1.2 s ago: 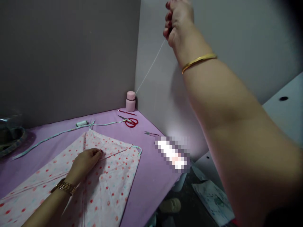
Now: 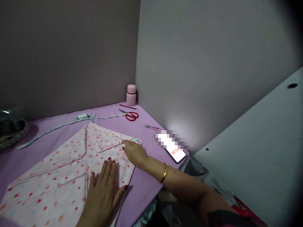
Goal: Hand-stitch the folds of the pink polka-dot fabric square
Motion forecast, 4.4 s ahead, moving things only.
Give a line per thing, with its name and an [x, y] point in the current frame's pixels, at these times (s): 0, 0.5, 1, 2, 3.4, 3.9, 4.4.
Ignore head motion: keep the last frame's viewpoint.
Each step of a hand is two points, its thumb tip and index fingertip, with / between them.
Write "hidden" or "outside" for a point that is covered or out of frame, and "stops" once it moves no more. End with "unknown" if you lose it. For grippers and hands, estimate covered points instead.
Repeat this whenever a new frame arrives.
left hand: [123, 185]/[116, 165] [97, 200]/[98, 178] outside outside unknown
right hand: [124, 149]/[122, 145] [126, 149]/[122, 146] [126, 148]/[122, 146] [125, 150]/[122, 149] [125, 151]/[122, 151] stops

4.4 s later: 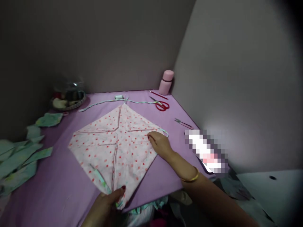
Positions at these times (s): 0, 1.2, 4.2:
left hand: [128, 187]/[128, 178] [131, 185]/[128, 180] [113, 201]/[115, 213]

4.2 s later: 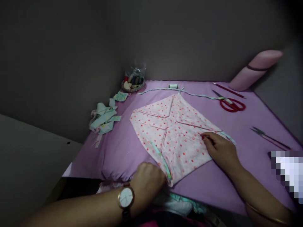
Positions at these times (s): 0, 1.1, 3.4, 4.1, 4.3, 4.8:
needle with white thread: [201, 135] [202, 135] [186, 167] stops
left hand: [159, 175]/[160, 185] [182, 164]/[174, 167] [181, 164]/[178, 159] [182, 165]/[178, 159] [182, 164]/[176, 157] [187, 163]/[181, 154]
right hand: [204, 138]/[200, 136] [206, 138]/[200, 137] [196, 171]/[187, 173] [196, 168]/[187, 168] stops

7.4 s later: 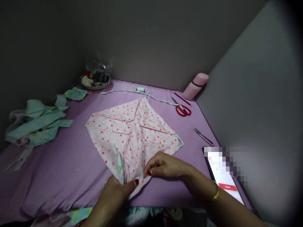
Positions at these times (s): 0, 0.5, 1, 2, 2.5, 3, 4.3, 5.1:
right hand: [151, 176]/[143, 179] [152, 174]/[143, 179] [152, 179]/[147, 184] [148, 178]/[143, 181] [145, 176]/[143, 179] [144, 177]/[144, 181] [151, 152]/[150, 133] [153, 151]/[150, 135]

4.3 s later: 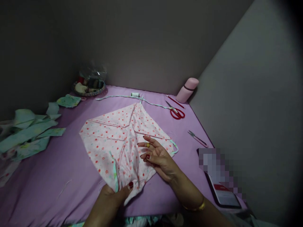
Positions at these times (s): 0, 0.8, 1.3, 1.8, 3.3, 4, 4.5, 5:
right hand: [146, 158]/[145, 138] [148, 157]/[145, 141] [147, 159]/[145, 141] [148, 162]/[147, 138] [150, 160]/[146, 142] [158, 149]/[150, 145] [168, 147]/[149, 137] [166, 146]/[149, 137]

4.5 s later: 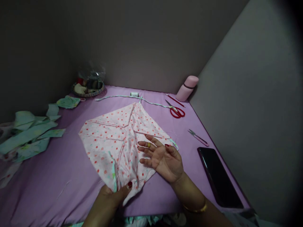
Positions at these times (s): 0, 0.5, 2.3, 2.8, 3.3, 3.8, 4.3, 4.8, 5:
needle with white thread: hidden hidden [127, 189] [156, 177] [151, 165] [148, 158] [180, 112] [180, 114] [152, 144]
right hand: [166, 146]/[147, 137] [165, 145]/[147, 137] [131, 190]/[129, 191] [160, 175]/[159, 178] unknown

